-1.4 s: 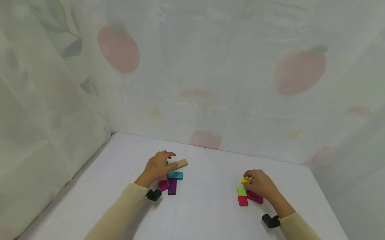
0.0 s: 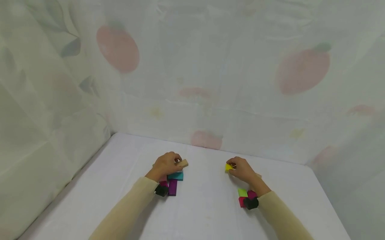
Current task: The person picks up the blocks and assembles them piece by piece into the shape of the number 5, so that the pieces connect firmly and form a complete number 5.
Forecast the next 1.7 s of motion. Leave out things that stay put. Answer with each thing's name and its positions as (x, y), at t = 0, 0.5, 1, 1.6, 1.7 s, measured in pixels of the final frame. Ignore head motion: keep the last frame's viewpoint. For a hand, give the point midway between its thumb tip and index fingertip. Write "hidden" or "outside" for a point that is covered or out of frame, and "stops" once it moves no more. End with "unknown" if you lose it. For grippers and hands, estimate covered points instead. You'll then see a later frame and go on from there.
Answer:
long natural wood block: (180, 165) (181, 164) (187, 164) (202, 164) (203, 165)
left hand: (177, 165) (177, 167) (183, 165) (199, 165) (201, 166)

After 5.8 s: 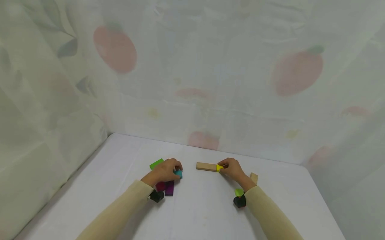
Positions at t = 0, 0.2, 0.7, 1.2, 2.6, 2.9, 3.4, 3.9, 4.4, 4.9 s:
teal block: (177, 173) (180, 171) (187, 168) (190, 168) stops
left hand: (176, 176) (179, 172) (185, 166) (188, 166) (186, 170) (186, 171) (187, 170) (188, 170) (186, 170) (177, 177)

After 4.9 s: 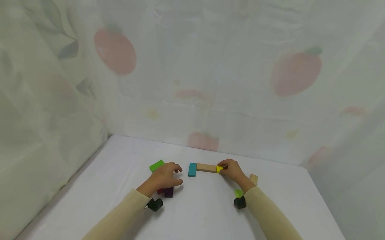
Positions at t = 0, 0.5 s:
left hand: (177, 178) (167, 187)

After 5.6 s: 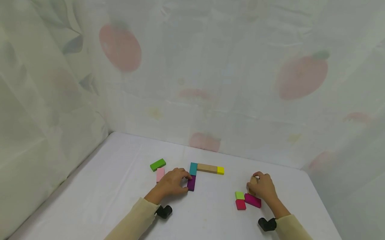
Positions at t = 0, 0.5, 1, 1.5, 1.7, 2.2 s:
long natural wood block: (253, 184) (252, 180) (247, 177) (237, 178) (232, 178) (220, 185)
right hand: (249, 182) (248, 180) (241, 177) (231, 177) (227, 179) (214, 185)

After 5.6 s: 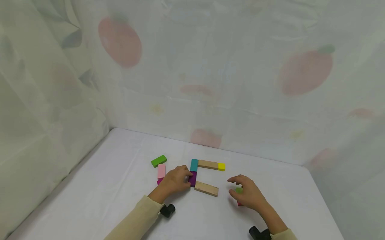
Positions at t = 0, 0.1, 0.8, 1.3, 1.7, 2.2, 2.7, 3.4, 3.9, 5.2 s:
magenta block: hidden hidden (253, 196) (253, 196) (254, 195) (255, 195) (252, 195) (237, 195) (227, 197) (223, 200)
right hand: (225, 188) (228, 188) (245, 195) (246, 196) (246, 197) (249, 196) (245, 193) (230, 194) (221, 195) (216, 201)

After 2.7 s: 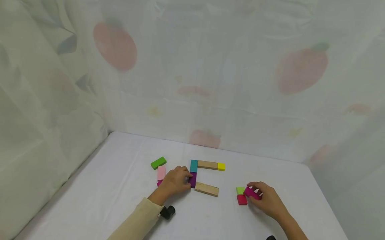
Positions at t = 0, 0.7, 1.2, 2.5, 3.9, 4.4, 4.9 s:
magenta block: (252, 194) (237, 194) (228, 197) (224, 200) stops
right hand: (245, 193) (230, 194) (221, 195) (217, 201) (215, 201) (222, 195) (233, 189)

